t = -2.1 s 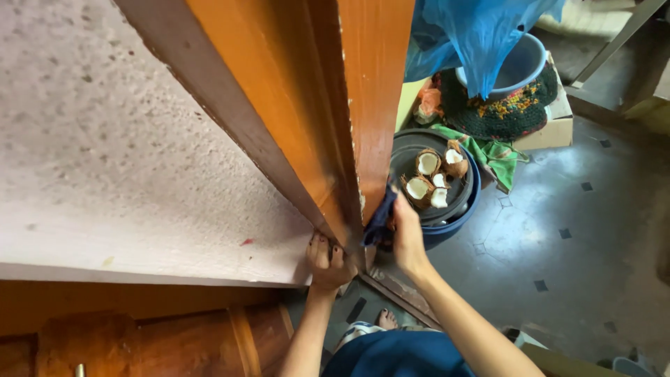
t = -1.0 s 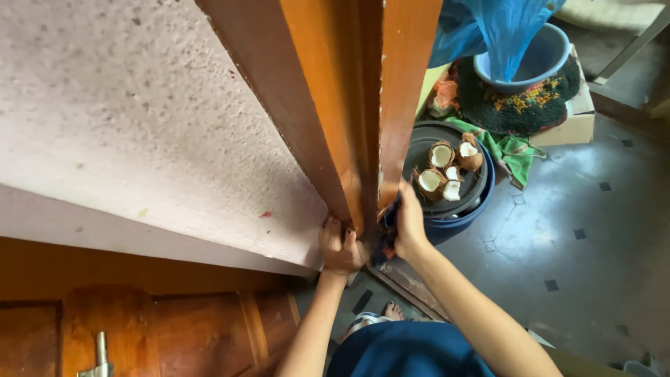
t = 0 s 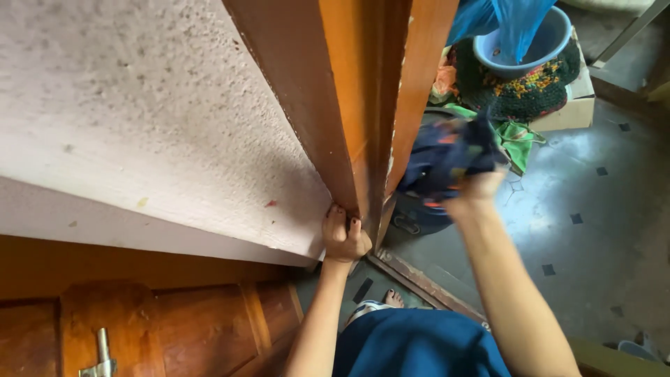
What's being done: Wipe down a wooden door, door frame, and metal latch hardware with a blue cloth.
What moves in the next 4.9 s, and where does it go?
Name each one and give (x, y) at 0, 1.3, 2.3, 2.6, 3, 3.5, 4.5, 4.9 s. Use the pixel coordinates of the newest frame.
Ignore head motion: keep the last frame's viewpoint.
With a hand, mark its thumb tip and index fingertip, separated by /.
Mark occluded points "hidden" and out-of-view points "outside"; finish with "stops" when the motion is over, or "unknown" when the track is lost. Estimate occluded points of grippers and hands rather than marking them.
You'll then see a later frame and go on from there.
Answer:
dark blue patterned cloth: (445, 159) (398, 207) (393, 214) (420, 159) (403, 184) (385, 214) (395, 205) (397, 197)
right hand: (486, 129)/(456, 126) (412, 163)/(396, 142) (397, 179)/(387, 177) (414, 173)/(433, 137) (389, 202)/(417, 165) (375, 222)/(394, 198) (376, 222)/(410, 192) (377, 209)/(408, 175)

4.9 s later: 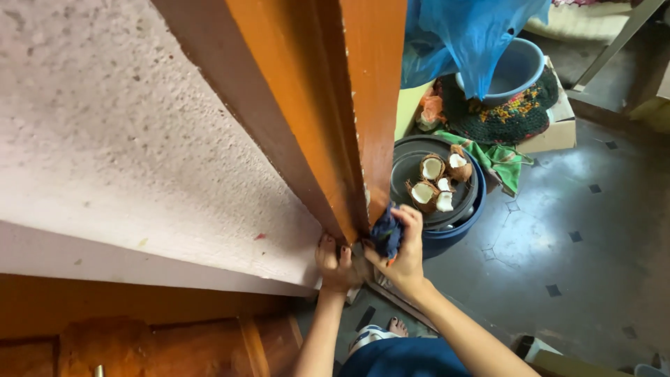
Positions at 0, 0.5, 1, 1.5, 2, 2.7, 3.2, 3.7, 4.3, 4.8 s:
dark blue patterned cloth: (386, 232) (392, 228) (386, 219) (396, 215) (386, 229) (390, 236) (368, 250) (369, 246) (380, 244) (381, 241)
right hand: (368, 244)/(396, 210) (367, 238)/(400, 201) (360, 237)/(392, 192) (356, 233)/(423, 181) (363, 237)/(395, 196) (366, 238)/(402, 208) (344, 265)/(383, 238) (360, 270)/(368, 236) (378, 252)/(392, 228) (379, 253)/(398, 215)

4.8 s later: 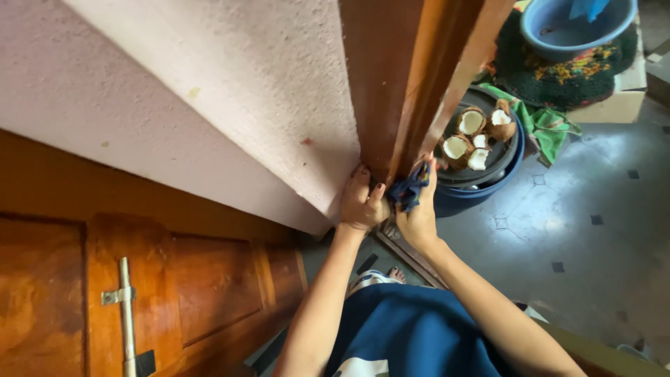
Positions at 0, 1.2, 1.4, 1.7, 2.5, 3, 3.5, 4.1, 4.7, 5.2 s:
dark blue patterned cloth: (408, 187) (422, 177) (413, 194) (425, 172) (412, 199) (406, 209) (404, 206) (429, 201) (426, 193) (424, 208)
left hand: (379, 189)/(381, 184) (385, 197)/(379, 196) (381, 198)/(382, 193) (383, 201)/(381, 196) (382, 198)/(383, 195) (378, 198)/(379, 195) (377, 198)/(378, 195) (378, 202)/(380, 200) stops
right hand: (401, 199)/(434, 161) (403, 183)/(448, 142) (404, 204)/(428, 167) (407, 176)/(451, 136) (400, 203)/(416, 169) (395, 210)/(402, 189) (399, 212)/(400, 194) (424, 199)/(441, 180) (454, 165)/(413, 173) (437, 163)/(418, 161)

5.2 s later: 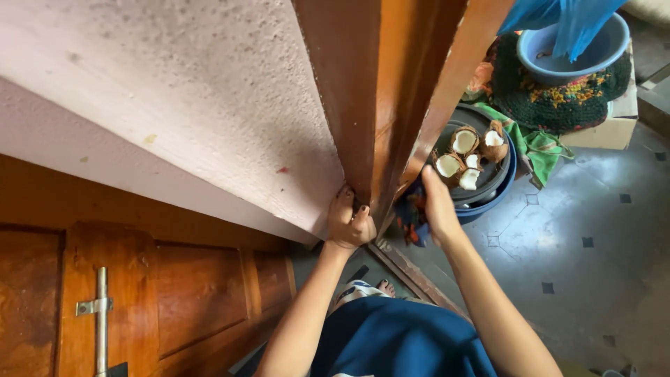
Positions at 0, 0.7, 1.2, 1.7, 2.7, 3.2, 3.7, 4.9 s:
dark blue patterned cloth: (412, 213) (438, 183) (424, 156) (441, 136) (419, 174) (419, 183) (419, 192) (453, 149)
right hand: (427, 169)/(409, 166) (457, 185)/(448, 151) (450, 172)/(435, 131) (409, 181)/(461, 120) (417, 183)/(435, 133) (419, 196)/(423, 154) (421, 202)/(414, 163) (427, 169)/(456, 131)

